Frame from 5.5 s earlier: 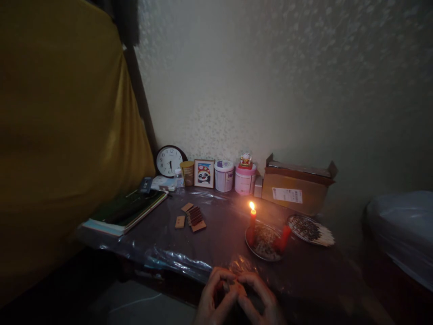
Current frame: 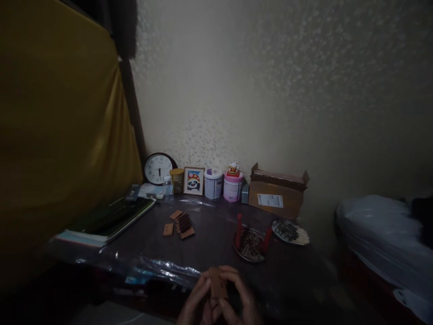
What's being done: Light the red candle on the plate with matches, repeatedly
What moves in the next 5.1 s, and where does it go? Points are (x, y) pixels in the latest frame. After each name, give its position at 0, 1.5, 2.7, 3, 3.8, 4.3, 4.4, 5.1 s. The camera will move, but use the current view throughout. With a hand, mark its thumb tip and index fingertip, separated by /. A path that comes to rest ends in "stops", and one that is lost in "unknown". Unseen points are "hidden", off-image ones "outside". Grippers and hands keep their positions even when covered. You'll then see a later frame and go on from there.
small brown matchbox: (218, 284) (223, 287) (224, 295) (229, 303) (227, 306) (229, 311) (229, 311) (226, 296)
wooden matchstick: hidden hidden (233, 277) (235, 283) hidden hidden hidden (242, 275)
left hand: (211, 283)/(216, 275) (217, 280)/(221, 272) (218, 285)/(230, 279) (223, 292)/(235, 288) (223, 292)/(235, 292) (226, 295)/(237, 294) (227, 296)/(237, 295) (221, 290)/(227, 273)
right hand: (220, 299)/(219, 279) (226, 293)/(223, 272) (238, 277)/(234, 281) (240, 283)/(238, 289) (240, 290)/(233, 295) (241, 298)/(238, 305) (241, 298)/(239, 306) (249, 282)/(244, 280)

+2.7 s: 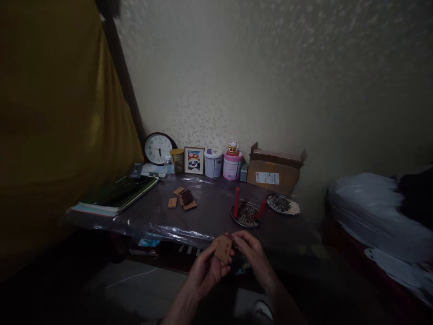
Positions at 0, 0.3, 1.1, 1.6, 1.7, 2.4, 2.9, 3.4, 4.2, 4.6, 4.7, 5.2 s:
small brown matchbox: (223, 248) (227, 254) (226, 256) (227, 260) (227, 259) (225, 250) (225, 248) (220, 240) stops
wooden matchstick: (231, 236) (232, 239) hidden hidden hidden (239, 236) (240, 236) (228, 248) hidden hidden hidden hidden
left hand: (218, 242)/(228, 238) (222, 246)/(233, 244) (222, 246)/(232, 247) (225, 249)/(234, 249) (226, 249)/(234, 249) (221, 245)/(226, 234) (220, 244)/(224, 230) (213, 238)/(214, 224) (215, 237)/(218, 234) (215, 236)/(218, 231) (215, 236)/(218, 231) (221, 242)/(220, 231)
right hand: (235, 236)/(231, 239) (236, 239)/(235, 244) (236, 245)/(231, 248) (237, 251)/(235, 256) (237, 251)/(236, 256) (244, 240)/(241, 239) (237, 240)/(240, 244) (229, 251)/(231, 255) (231, 246)/(232, 250) (232, 245)/(233, 249) stops

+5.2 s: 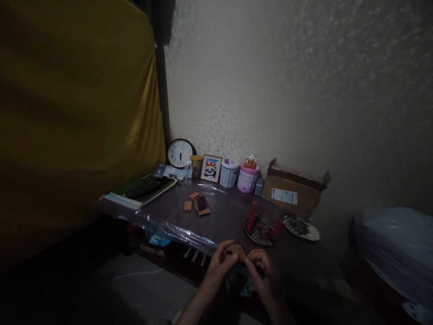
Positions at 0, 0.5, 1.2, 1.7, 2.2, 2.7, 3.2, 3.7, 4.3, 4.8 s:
wooden matchstick: hidden hidden hidden hidden hidden (261, 246) (254, 248) (250, 249) stops
right hand: (247, 260)/(249, 263) (247, 261)/(249, 264) (247, 261)/(249, 264) (248, 261)/(249, 265) (248, 257)/(250, 261) (257, 247)/(257, 244) (261, 243)/(258, 243) (255, 247)/(251, 249) stops

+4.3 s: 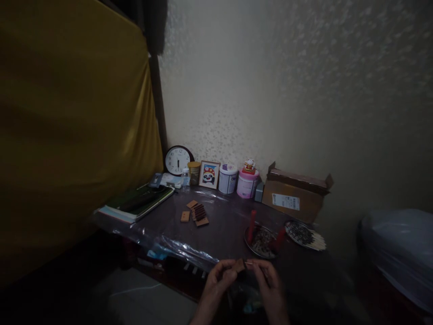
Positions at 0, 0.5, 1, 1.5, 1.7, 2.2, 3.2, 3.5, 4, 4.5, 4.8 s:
small brown matchbox: (239, 265) (239, 265) (239, 265) (240, 265) (240, 265) (240, 264) (237, 289) (236, 289) (236, 284) (234, 288) (216, 283)
wooden matchstick: (249, 264) (249, 264) (248, 263) (249, 262) (249, 263) (249, 262) (247, 283) (249, 284) (244, 278) (256, 274) (262, 265)
left hand: (234, 273)/(235, 265) (234, 272)/(235, 264) (234, 272)/(234, 264) (234, 271)/(234, 264) (234, 271)/(234, 264) (235, 270)/(235, 264) (231, 296)/(232, 285) (230, 299)/(233, 286) (231, 294)/(231, 283) (227, 296)/(228, 283) (209, 293)/(210, 280)
right hand: (253, 265)/(250, 265) (253, 265)/(250, 265) (252, 266)/(250, 265) (253, 265)/(250, 265) (253, 265)/(250, 265) (253, 263)/(250, 263) (255, 291)/(248, 286) (258, 295)/(250, 288) (257, 292)/(250, 289) (264, 279)/(259, 275) (273, 275)/(266, 272)

